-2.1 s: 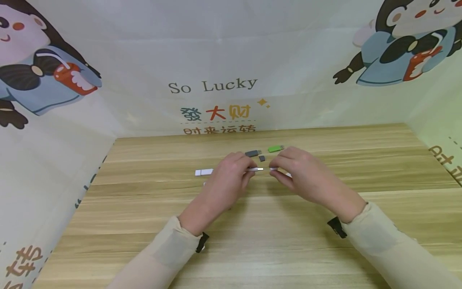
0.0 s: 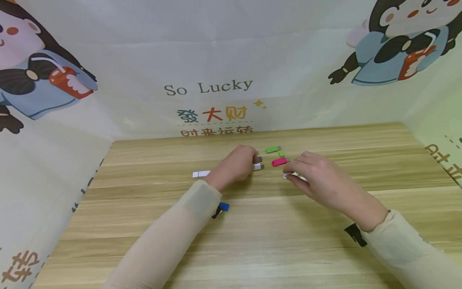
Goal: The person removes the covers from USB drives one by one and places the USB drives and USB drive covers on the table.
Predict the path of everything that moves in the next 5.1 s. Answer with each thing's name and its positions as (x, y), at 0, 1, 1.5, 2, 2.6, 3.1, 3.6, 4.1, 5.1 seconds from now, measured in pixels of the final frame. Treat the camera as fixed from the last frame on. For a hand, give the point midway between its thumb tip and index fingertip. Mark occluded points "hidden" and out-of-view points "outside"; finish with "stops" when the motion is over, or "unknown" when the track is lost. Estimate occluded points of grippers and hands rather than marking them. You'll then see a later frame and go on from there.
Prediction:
white USB drive cap: (286, 175) (284, 173) (276, 169) (267, 170) (264, 171) stops
left hand: (247, 162) (248, 162) (241, 158) (233, 163) (226, 170) (224, 174) (217, 174) (208, 171) (201, 170)
right hand: (276, 174) (273, 174) (266, 170) (259, 170) (255, 172) (255, 173) (256, 172) (256, 170) (272, 174)

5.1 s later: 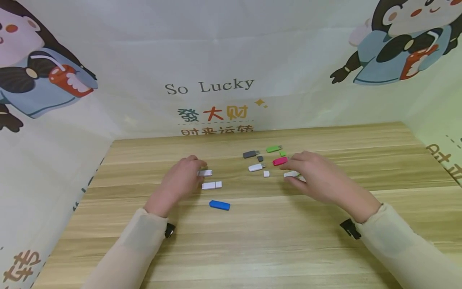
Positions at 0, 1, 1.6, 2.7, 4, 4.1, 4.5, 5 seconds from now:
white USB drive: (205, 173) (207, 163) (220, 164) (253, 166) (259, 168) stops
white USB drive cap: hidden hidden (229, 165) (264, 167) stops
left hand: (201, 170) (206, 163) (219, 164) (252, 164) stops
right hand: (273, 173) (274, 175) (269, 173) (252, 168) stops

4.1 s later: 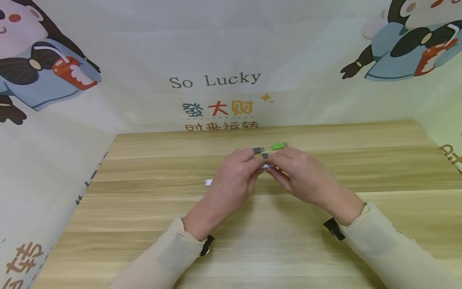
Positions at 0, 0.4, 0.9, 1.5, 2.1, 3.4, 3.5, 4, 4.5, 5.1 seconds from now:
white USB drive cap: (269, 166) (270, 167) (268, 167) (266, 168) (267, 168) (268, 167) (269, 167) (272, 165) (286, 163) (292, 170)
right hand: (256, 165) (256, 166) (255, 166) (254, 168) (254, 168) (257, 167) (257, 167) (259, 165) (272, 164) (280, 171)

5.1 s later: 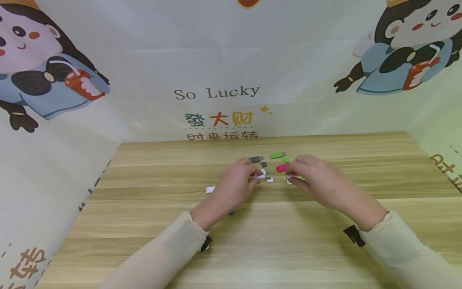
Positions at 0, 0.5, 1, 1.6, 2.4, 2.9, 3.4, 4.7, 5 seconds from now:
white USB drive: (258, 177) (267, 183) (268, 187) stops
white USB drive cap: (289, 177) (290, 182) (289, 186) (281, 193) (277, 193) stops
left hand: (255, 176) (258, 178) (259, 182) (259, 181) (240, 172) (224, 172) (214, 173) (213, 183) (212, 186)
right hand: (278, 177) (280, 181) (279, 184) (272, 190) (266, 191) (267, 191) (267, 186) (273, 176) (274, 176)

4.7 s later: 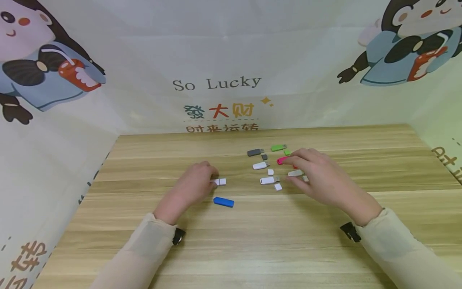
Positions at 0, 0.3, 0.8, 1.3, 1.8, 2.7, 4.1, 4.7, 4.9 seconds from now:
white USB drive: (217, 182) (217, 182) (216, 182) (215, 180) (219, 168) (246, 152) (261, 151) (264, 152) (265, 152)
white USB drive cap: (223, 181) (223, 182) (222, 182) (222, 179) (226, 167) (254, 152) (268, 151) stops
left hand: (213, 177) (212, 179) (212, 179) (212, 178) (216, 168) (241, 153) (256, 151) stops

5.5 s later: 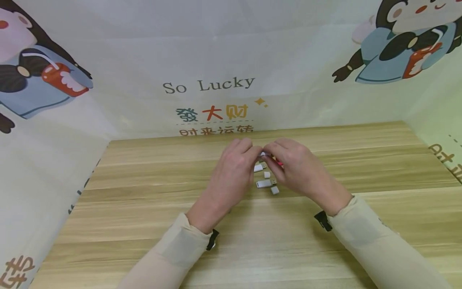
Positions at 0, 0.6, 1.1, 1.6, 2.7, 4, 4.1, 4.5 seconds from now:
white USB drive: (261, 154) (261, 154) (262, 154) (261, 155) (255, 155) (238, 153) (236, 154) (231, 151)
white USB drive cap: (266, 154) (266, 154) (266, 154) (267, 154) (266, 155) (271, 167) (273, 168) (278, 170)
left hand: (254, 154) (255, 155) (255, 155) (253, 154) (249, 154) (232, 154) (231, 154) (226, 152)
right hand: (255, 155) (255, 155) (256, 155) (256, 155) (253, 157) (261, 168) (261, 169) (267, 172)

